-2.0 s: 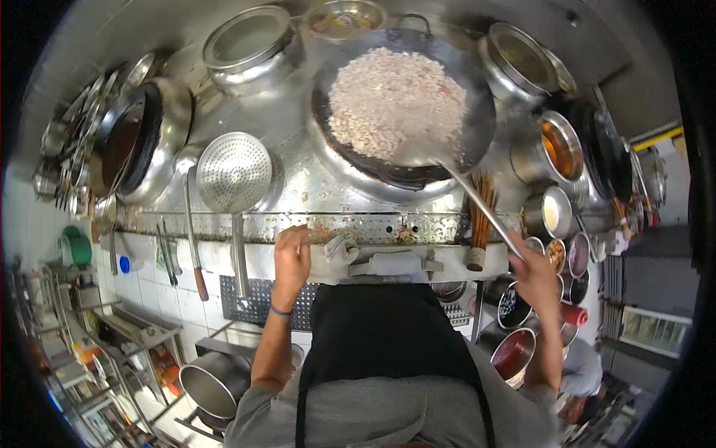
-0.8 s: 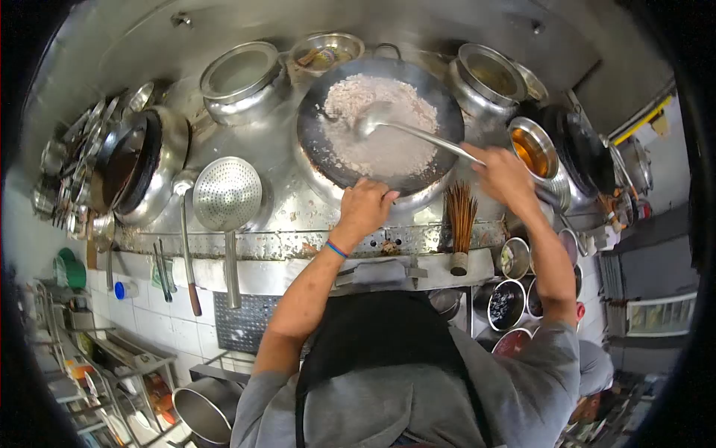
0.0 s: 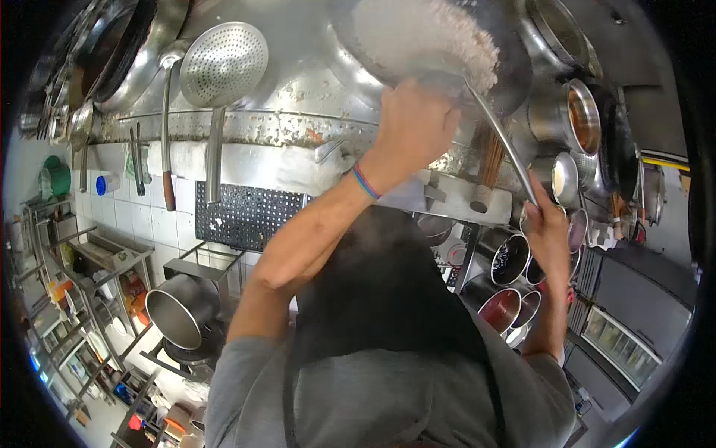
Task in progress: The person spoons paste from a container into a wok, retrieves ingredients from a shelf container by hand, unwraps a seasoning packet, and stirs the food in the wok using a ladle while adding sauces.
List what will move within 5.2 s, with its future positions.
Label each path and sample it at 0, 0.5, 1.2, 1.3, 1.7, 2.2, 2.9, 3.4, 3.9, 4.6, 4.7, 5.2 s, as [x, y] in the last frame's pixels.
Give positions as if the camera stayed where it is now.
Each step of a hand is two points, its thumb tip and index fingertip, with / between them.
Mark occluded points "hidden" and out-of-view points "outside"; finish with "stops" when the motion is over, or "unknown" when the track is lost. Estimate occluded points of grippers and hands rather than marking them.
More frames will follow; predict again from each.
black wok with diced meat: [431, 39] [420, 49] [433, 25] [434, 23] [429, 22] [432, 20] [441, 24] [449, 7] [439, 23] stops
long steel ladle: [498, 129] [513, 162] [511, 20] [483, 4] outside [535, 38] [520, 56] [659, 149] [602, 93] [512, 48] [523, 34] [505, 37]
left hand: [456, 124]/[440, 123] [447, 135]/[427, 136] [440, 95]/[418, 95] [440, 95]/[417, 95] [439, 97]/[422, 93] [456, 98]/[436, 98] [451, 100]/[433, 100] [473, 30]/[457, 27] [446, 99]/[436, 93] stops
right hand: [531, 213]/[531, 176] [559, 260]/[560, 222] [527, 117]/[534, 84] [503, 80]/[502, 48] [529, 67]/[527, 37] [529, 90]/[537, 71] [500, 90]/[501, 70] [592, 120]/[605, 101] [541, 118]/[551, 99] [508, 90]/[513, 69] [508, 87]/[514, 66] [495, 65]/[489, 54]

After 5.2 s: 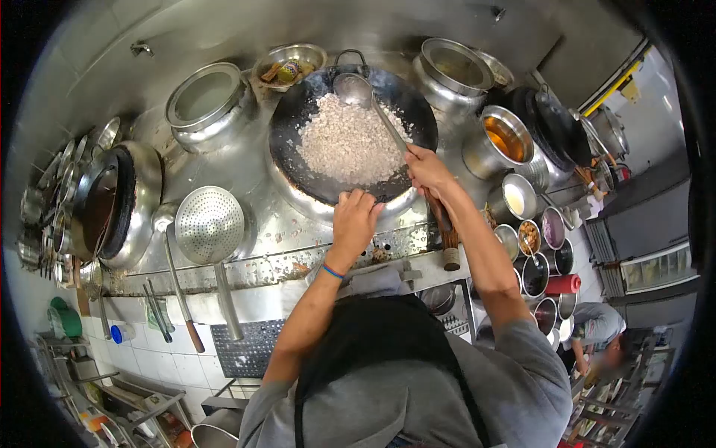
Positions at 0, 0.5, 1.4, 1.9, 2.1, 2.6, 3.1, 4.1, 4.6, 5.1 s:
long steel ladle: [397, 137] [401, 141] [423, 170] [424, 176] [464, 149] [412, 172] [341, 327] hidden hidden hidden
left hand: [382, 206]/[374, 203] [383, 207]/[374, 205] [379, 211]/[378, 199] [372, 222]/[374, 197] [365, 231]/[366, 205] [316, 324]/[315, 313] [274, 388]/[271, 382] [151, 404]/[150, 401] [132, 402]/[136, 404] [108, 385]/[111, 387]
right hand: [407, 155]/[400, 146] [414, 155]/[409, 145] [460, 201]/[451, 178] [464, 205]/[456, 184] [502, 201]/[496, 174] [430, 195]/[423, 178] [287, 384]/[276, 379] [154, 378]/[151, 375] [106, 368]/[105, 366] [88, 356]/[89, 354]

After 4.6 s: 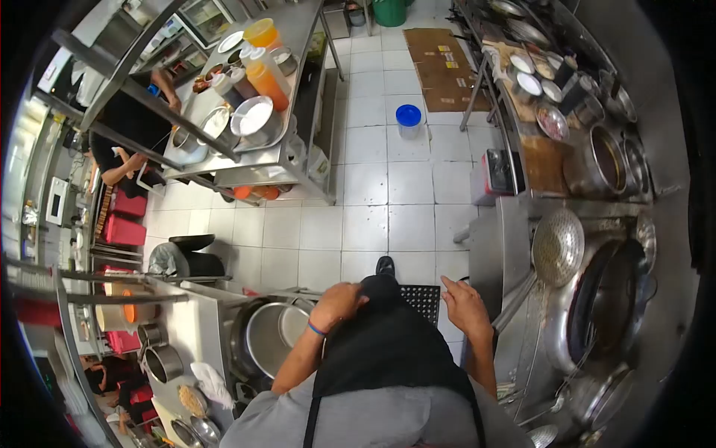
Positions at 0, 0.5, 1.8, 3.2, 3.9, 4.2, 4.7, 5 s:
white plastic bin with noodles and a bag: hidden hidden [322, 92] [322, 92] [327, 97] [339, 91] stops
left hand: [368, 299]/[360, 289] [372, 179]/[366, 176] [345, 84]/[342, 89] [343, 96]/[333, 101] [316, 116]/[305, 118] [317, 112]/[306, 116] [318, 111]/[306, 112] [319, 107]/[307, 110]
right hand: [445, 295]/[445, 278] [440, 171]/[439, 163] [427, 72]/[429, 71] [323, 96]/[326, 101] [322, 102]/[327, 105] [345, 98]/[348, 101] [354, 100]/[356, 103] [354, 99]/[356, 99]

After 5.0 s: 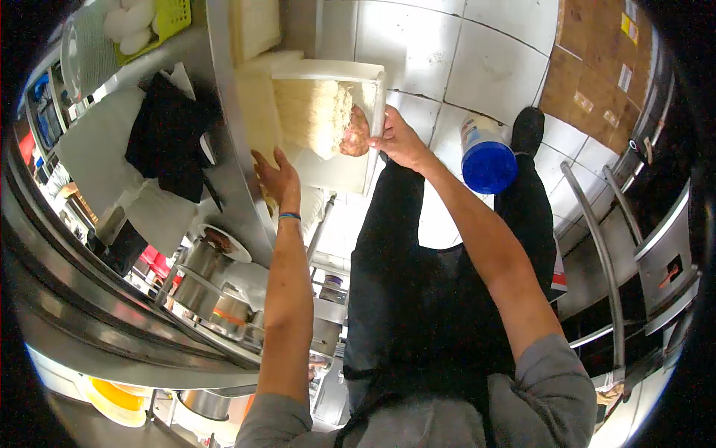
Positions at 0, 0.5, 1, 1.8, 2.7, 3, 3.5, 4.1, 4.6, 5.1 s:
white plastic bin with noodles and a bag: [324, 125] [350, 101] [273, 77] [274, 62] stops
cream plastic bin lid: [257, 118] [241, 118] [256, 111] hidden hidden hidden hidden hidden hidden hidden
white plastic bin with pale noodles: [260, 26] [260, 26] [260, 26] outside outside stops
cream plastic bin lid: [237, 28] [237, 28] [237, 28] outside outside outside outside stops
small round plastic tub of seasoning cubes: hidden hidden hidden hidden [271, 14] [273, 12] outside outside outside outside
left hand: [274, 148]/[249, 153] [248, 131]/[229, 130] [262, 133]/[246, 128] [253, 48]/[233, 40] [254, 54]/[230, 42] [254, 50]/[234, 40] [329, 20]/outside [312, 16]/outside [315, 16]/[320, 7] [319, 7]/[321, 3]
right hand: [366, 140]/[374, 106] [376, 141]/[384, 113] [293, 105]/[289, 75] [254, 13]/outside [386, 4]/outside [294, 11]/[303, 3] outside [337, 38]/[327, 7] [331, 45]/[320, 28] [313, 31]/[313, 27]

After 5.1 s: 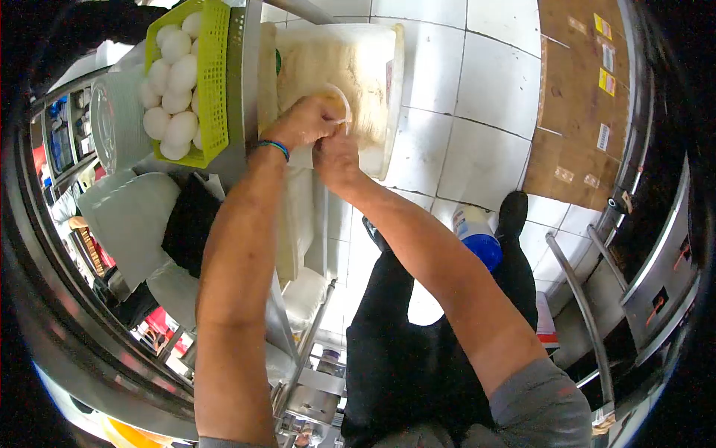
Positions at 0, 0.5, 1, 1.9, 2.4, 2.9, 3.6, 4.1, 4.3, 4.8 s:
white plastic bin with pale noodles: [338, 92] [338, 92] [338, 92] [289, 90] [291, 102] hidden hidden hidden hidden hidden
cream plastic bin lid: [267, 81] [267, 81] [267, 81] [267, 95] hidden hidden hidden hidden hidden hidden
small yellow-wrapped seasoning cube: hidden [341, 130] [410, 168] [504, 243] [542, 279] outside outside outside outside outside
left hand: [332, 130]/[333, 123] [330, 130]/[332, 125] [334, 133]/[329, 110] [274, 139]/[265, 128] [427, 276]/[419, 255] outside outside outside outside outside
right hand: [325, 147]/[325, 142] [329, 152]/[321, 146] [407, 155]/[399, 151] [303, 120]/[304, 108] [536, 272]/[530, 266] outside outside outside outside outside

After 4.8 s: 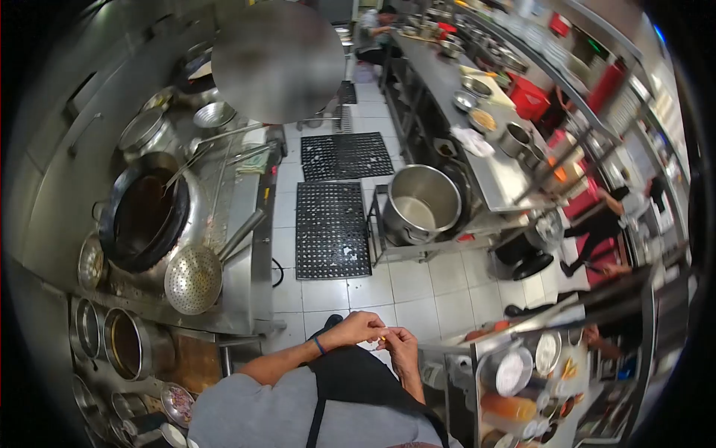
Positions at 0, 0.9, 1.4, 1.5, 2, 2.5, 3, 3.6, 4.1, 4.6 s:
small yellow-wrapped seasoning cube: [383, 336] [351, 186] [344, 130] [335, 111] [310, 74] [300, 62] [299, 53] [273, 50] hidden hidden
left hand: [386, 330]/[382, 332] [350, 188]/[349, 197] [335, 128]/[338, 131] [326, 110]/[331, 111] [303, 74]/[306, 74] [298, 67]/[300, 66] [285, 57]/[286, 57] [273, 49]/[272, 51] [264, 55]/[265, 58] [268, 41]/[270, 43]
right hand: [387, 330]/[385, 332] [354, 187]/[355, 186] [352, 128]/[351, 132] [344, 109]/[342, 113] [312, 70]/[314, 73] [304, 58]/[302, 57] [299, 52]/[299, 53] [274, 49]/[274, 50] [243, 34]/[240, 35] [270, 37]/[267, 37]

